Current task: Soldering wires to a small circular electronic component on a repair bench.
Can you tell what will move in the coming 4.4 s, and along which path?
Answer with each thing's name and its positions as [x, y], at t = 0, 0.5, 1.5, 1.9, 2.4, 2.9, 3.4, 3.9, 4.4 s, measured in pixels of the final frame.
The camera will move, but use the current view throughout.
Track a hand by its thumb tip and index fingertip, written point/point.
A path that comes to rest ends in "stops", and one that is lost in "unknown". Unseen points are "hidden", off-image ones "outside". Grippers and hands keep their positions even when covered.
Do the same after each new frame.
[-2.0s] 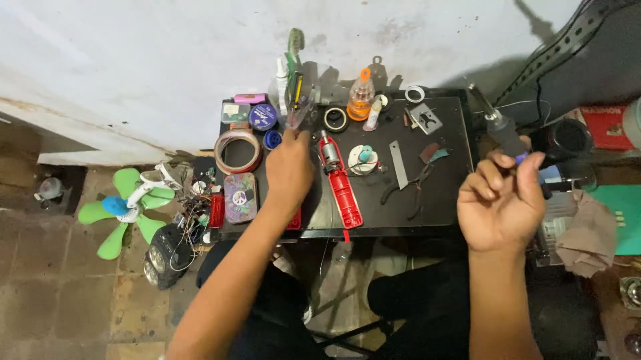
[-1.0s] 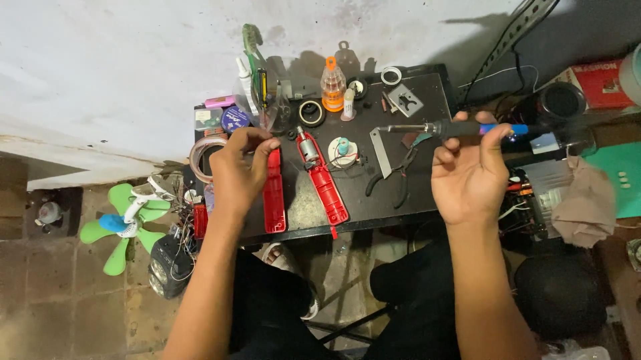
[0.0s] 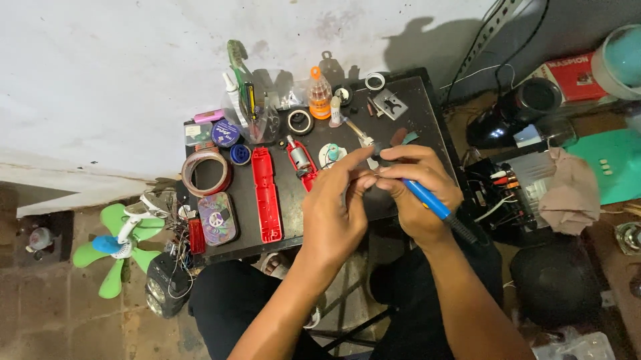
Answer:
blue-handled soldering iron: [403, 177] [397, 175] [394, 93] [388, 99] [394, 98] [392, 106] [388, 105] stops
thin solder wire: [369, 175] [364, 190] [305, 137] [314, 145] stops
left hand: [369, 176]/[370, 148] [360, 191]/[367, 191] [306, 130]/[310, 129] [314, 141]/[319, 142] stops
right hand: [376, 176]/[382, 174] [375, 177]/[380, 180] [395, 84]/[392, 83] [386, 88]/[388, 102] [385, 98]/[390, 97] [376, 105]/[385, 109] [380, 102]/[387, 95] [377, 105]/[384, 98] [375, 107]/[381, 99]

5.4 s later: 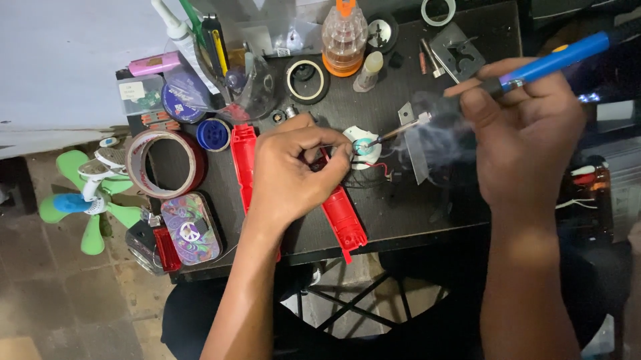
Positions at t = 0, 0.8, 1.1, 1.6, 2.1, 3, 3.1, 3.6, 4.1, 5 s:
blue-handled soldering iron: [485, 89] [479, 89] [479, 90] [489, 87] [488, 87] [500, 85] [502, 83] [489, 88] [479, 88] [478, 88]
thin solder wire: [339, 156] [340, 156] [339, 157] [340, 156] [341, 156] [325, 143] [319, 136] [291, 143] [243, 191] [243, 191]
left hand: [344, 146]/[351, 148] [345, 146]/[352, 150] [346, 146]/[353, 150] [346, 146]/[353, 148] [345, 146]/[352, 150] [332, 136]/[338, 138] [323, 130]/[330, 132] [295, 143]/[303, 132] [364, 168]/[360, 133] [369, 157]/[364, 140]
right hand: [463, 87]/[478, 77] [457, 88]/[472, 77] [458, 87]/[471, 77] [466, 87]/[482, 75] [462, 83]/[476, 75] [476, 81]/[490, 70] [479, 78]/[496, 68] [467, 84]/[481, 71] [458, 87]/[473, 73] [454, 84]/[466, 77]

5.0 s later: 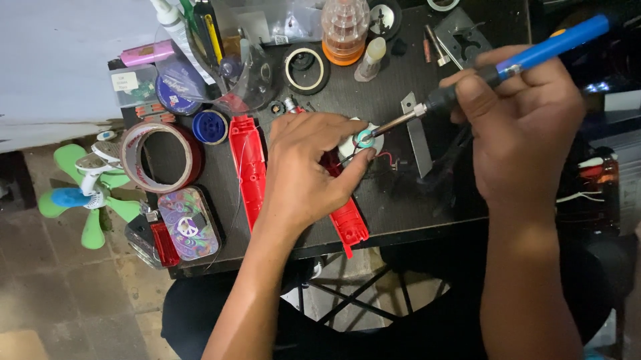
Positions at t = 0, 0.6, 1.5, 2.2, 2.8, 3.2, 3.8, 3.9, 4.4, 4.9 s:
blue-handled soldering iron: [486, 77] [485, 77] [488, 77] [490, 76] [494, 75] [512, 74] [532, 72] [521, 76] [514, 80] [502, 81]
right hand: [460, 73]/[473, 65] [460, 74]/[474, 65] [457, 73]/[477, 65] [457, 75]/[478, 64] [462, 75]/[485, 62] [477, 70]/[502, 57] [494, 71]/[527, 53] [477, 79]/[511, 61] [469, 81]/[501, 64] [458, 87]/[491, 67]

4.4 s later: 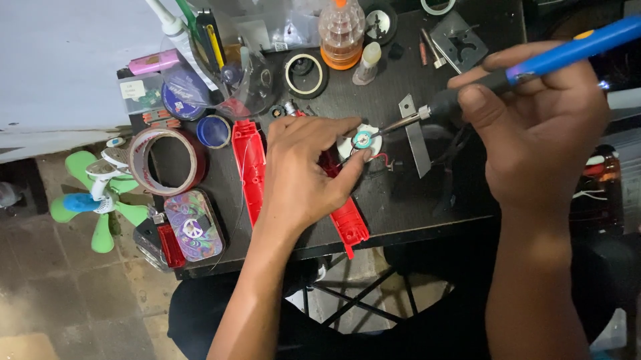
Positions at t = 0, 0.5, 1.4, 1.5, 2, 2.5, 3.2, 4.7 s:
blue-handled soldering iron: [503, 80] [490, 82] [494, 81] [490, 82] [507, 80] [618, 71] [633, 77] outside
left hand: [368, 151]/[361, 125] [367, 152]/[360, 126] [361, 161]/[352, 132] [362, 158]/[353, 123] [361, 148]/[361, 128] [376, 129]/[354, 147] [356, 132]/[358, 148] [373, 137]/[356, 144]
right hand: [459, 83]/[490, 65] [449, 88]/[480, 68] [447, 88]/[480, 68] [444, 90]/[477, 70] [462, 86]/[496, 64] [598, 72]/[636, 39] [598, 71]/outside [617, 70]/outside

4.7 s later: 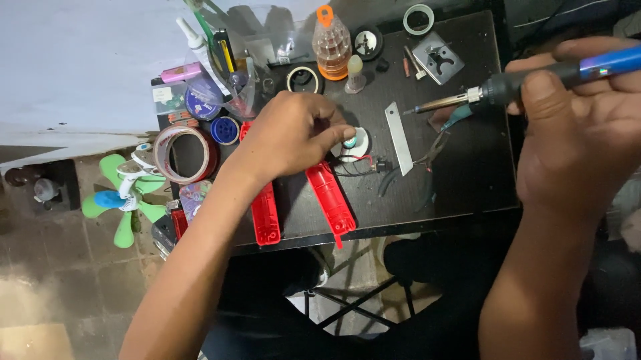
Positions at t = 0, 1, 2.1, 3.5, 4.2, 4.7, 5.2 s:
blue-handled soldering iron: [557, 77] [542, 77] [484, 82] [442, 88] [439, 88] stops
left hand: [353, 132]/[340, 138] [311, 114]/[313, 100] [274, 125]/[266, 113] [323, 138]/[323, 144] stops
right hand: [537, 72]/[567, 53] [515, 74]/[548, 51] [470, 81]/[482, 65] [418, 90]/[440, 71] [416, 92]/[436, 71] stops

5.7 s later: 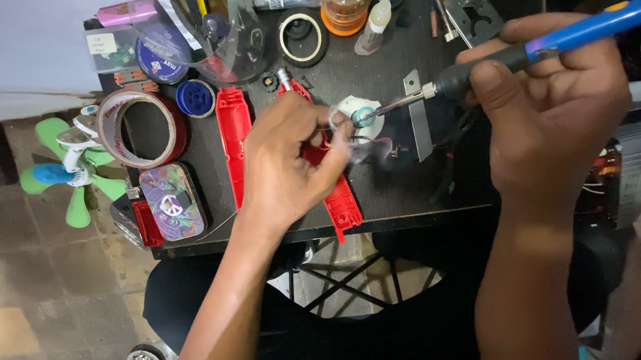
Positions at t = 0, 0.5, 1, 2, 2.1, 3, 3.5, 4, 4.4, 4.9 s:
blue-handled soldering iron: [511, 59] [520, 57] [517, 58] [519, 55] [521, 55] [560, 48] [545, 53] [538, 55] [528, 54] [512, 58]
thin solder wire: [333, 129] [338, 126] [336, 128] [336, 128] [335, 128] [244, 87] [220, 190] stops
left hand: [347, 122]/[343, 132] [350, 121]/[348, 126] [347, 121]/[344, 133] [348, 122]/[347, 129] [349, 123]/[349, 127] [239, 98]/[235, 75] [365, 140]/[353, 116] [352, 128]/[355, 122] [353, 127]/[356, 120] [370, 133]/[359, 112]
right hand: [474, 59]/[510, 33] [486, 52]/[514, 33] [478, 60]/[510, 36] [480, 59]/[515, 38] [483, 59]/[517, 34] [529, 45]/[561, 17] [510, 53]/[540, 24] [506, 56]/[535, 27] [493, 57]/[521, 29] [479, 59]/[504, 35]

